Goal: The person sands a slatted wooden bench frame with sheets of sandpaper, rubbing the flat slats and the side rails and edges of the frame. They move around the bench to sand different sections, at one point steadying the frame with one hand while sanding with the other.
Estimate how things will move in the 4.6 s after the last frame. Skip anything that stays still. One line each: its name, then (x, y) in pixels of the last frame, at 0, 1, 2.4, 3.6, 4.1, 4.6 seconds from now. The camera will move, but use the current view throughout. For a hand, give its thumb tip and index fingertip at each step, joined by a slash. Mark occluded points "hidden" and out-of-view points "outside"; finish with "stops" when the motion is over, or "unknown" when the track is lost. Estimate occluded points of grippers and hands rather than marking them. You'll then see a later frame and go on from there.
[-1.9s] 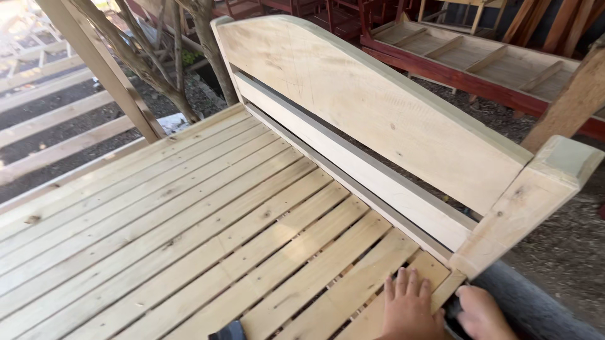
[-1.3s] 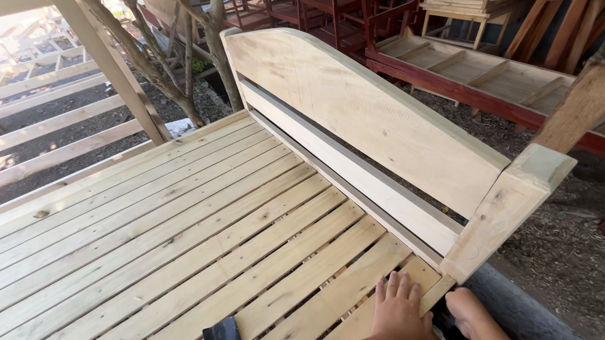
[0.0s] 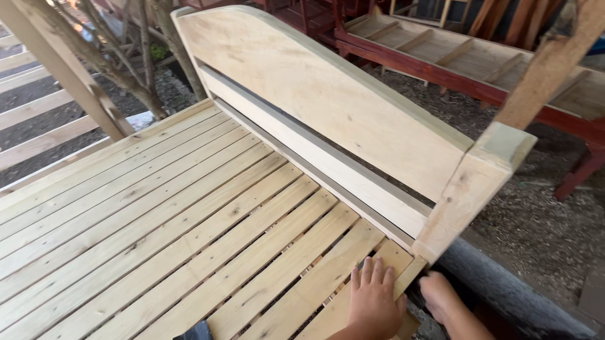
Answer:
folded tan-backed sandpaper: (420, 283) (411, 288) (418, 283) (418, 291) (416, 294) (412, 299)
right hand: (410, 270)/(401, 262) (406, 270)/(397, 260) (415, 276)/(410, 267) (416, 284)/(413, 272) (411, 279)/(407, 272) (405, 279)/(404, 273)

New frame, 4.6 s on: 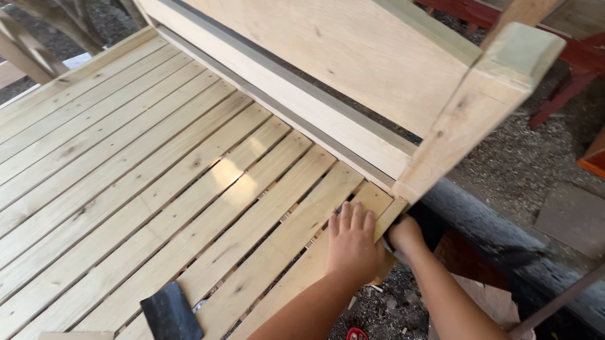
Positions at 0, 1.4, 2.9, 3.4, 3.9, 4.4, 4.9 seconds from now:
folded tan-backed sandpaper: (389, 236) hidden (371, 237) (368, 237) (366, 243) (370, 237) (377, 236)
left hand: (379, 241)/(368, 209) (370, 244)/(357, 213) (366, 243)/(353, 216) (359, 236)/(349, 217) (359, 238)/(349, 218) (361, 239)/(351, 219) (347, 227)/(347, 218)
right hand: (384, 218)/(382, 212) (379, 222)/(363, 219) (383, 223)/(361, 218) (377, 226)/(360, 220) (380, 230)/(366, 222) (376, 223)/(361, 213) (363, 229)/(369, 218)

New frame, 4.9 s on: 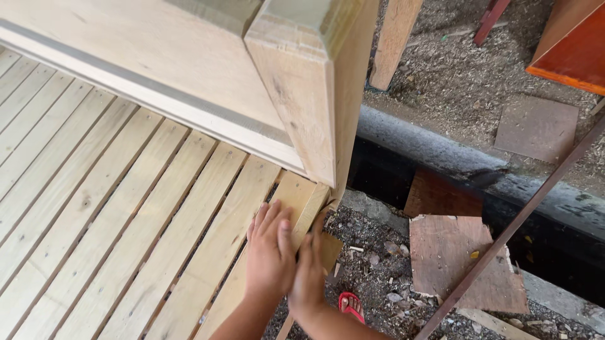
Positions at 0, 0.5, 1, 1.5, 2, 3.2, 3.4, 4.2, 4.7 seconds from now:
folded tan-backed sandpaper: (321, 219) (306, 206) (315, 188) (312, 183) (271, 265) (312, 212) (321, 189) (260, 285) outside
left hand: (284, 222)/(287, 208) (257, 215)/(273, 202) (264, 253)/(274, 225) (247, 280)/(258, 234) (271, 287)/(262, 279) (308, 258)/(312, 214) (335, 236)/(328, 187) (308, 265)/(307, 221) outside/(214, 338)
right hand: (302, 218)/(312, 200) (292, 241)/(291, 209) (285, 227)/(281, 207) (285, 219)/(282, 199) (288, 277)/(279, 261) (333, 213)/(322, 194) (335, 194)/(323, 175) (313, 186)/(300, 169) (309, 200)/(317, 166)

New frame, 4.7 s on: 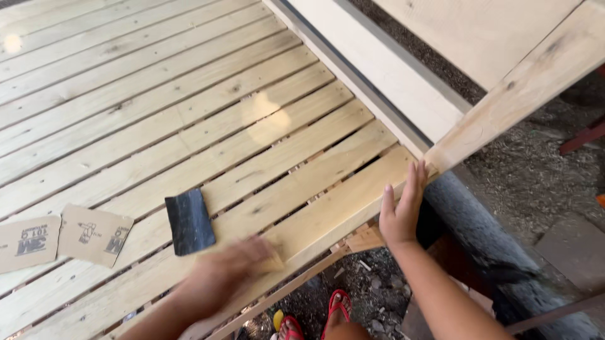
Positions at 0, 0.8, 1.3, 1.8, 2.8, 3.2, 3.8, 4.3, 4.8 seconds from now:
folded tan-backed sandpaper: (265, 255) (299, 221) (356, 182) (375, 169) (300, 209) (348, 175) (360, 169) (374, 167) (357, 182)
left hand: (249, 268)/(268, 242) (319, 243)/(340, 223) (369, 208)/(388, 193) (392, 196)/(406, 180) (316, 223)/(333, 203) (357, 191)/(374, 172) (368, 184)/(383, 166) (386, 181)/(396, 164) (378, 202)/(393, 186)
right hand: (389, 183)/(412, 160) (396, 192)/(419, 188) (404, 196)/(423, 190) stops

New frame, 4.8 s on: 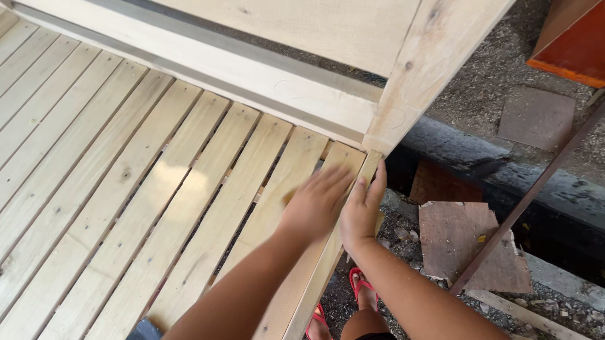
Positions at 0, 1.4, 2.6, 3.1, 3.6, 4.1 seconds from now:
folded tan-backed sandpaper: (314, 191) (327, 163) (262, 241) (249, 273) (295, 175) (263, 239)
left hand: (344, 201)/(350, 175) (357, 177)/(363, 153) (292, 241)/(299, 215) (273, 270)/(280, 240) (319, 178)/(326, 156) (281, 258)/(287, 231)
right hand: (363, 179)/(380, 160) (372, 174)/(385, 152) stops

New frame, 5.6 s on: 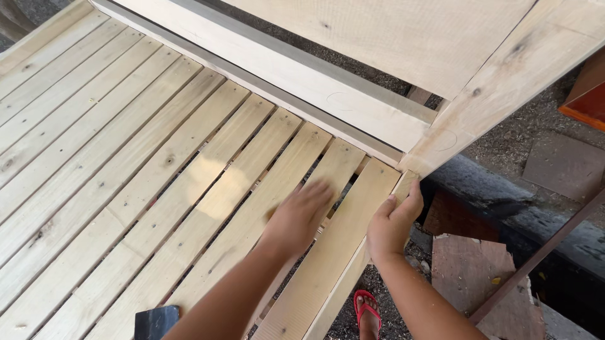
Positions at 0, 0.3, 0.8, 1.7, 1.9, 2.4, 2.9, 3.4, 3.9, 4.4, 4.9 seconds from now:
folded tan-backed sandpaper: (298, 206) (303, 202) (332, 165) (266, 256) (314, 179) (263, 267) (266, 247) (310, 188) (267, 258) (236, 313) (321, 190)
left hand: (321, 215)/(331, 192) (324, 208)/(332, 184) (336, 181)/(339, 152) (288, 256)/(289, 228) (330, 186)/(333, 160) (291, 265)/(294, 236) (295, 252)/(303, 228) (332, 198)/(338, 179) (297, 265)/(305, 239) (266, 314)/(275, 285) (349, 195)/(354, 176)

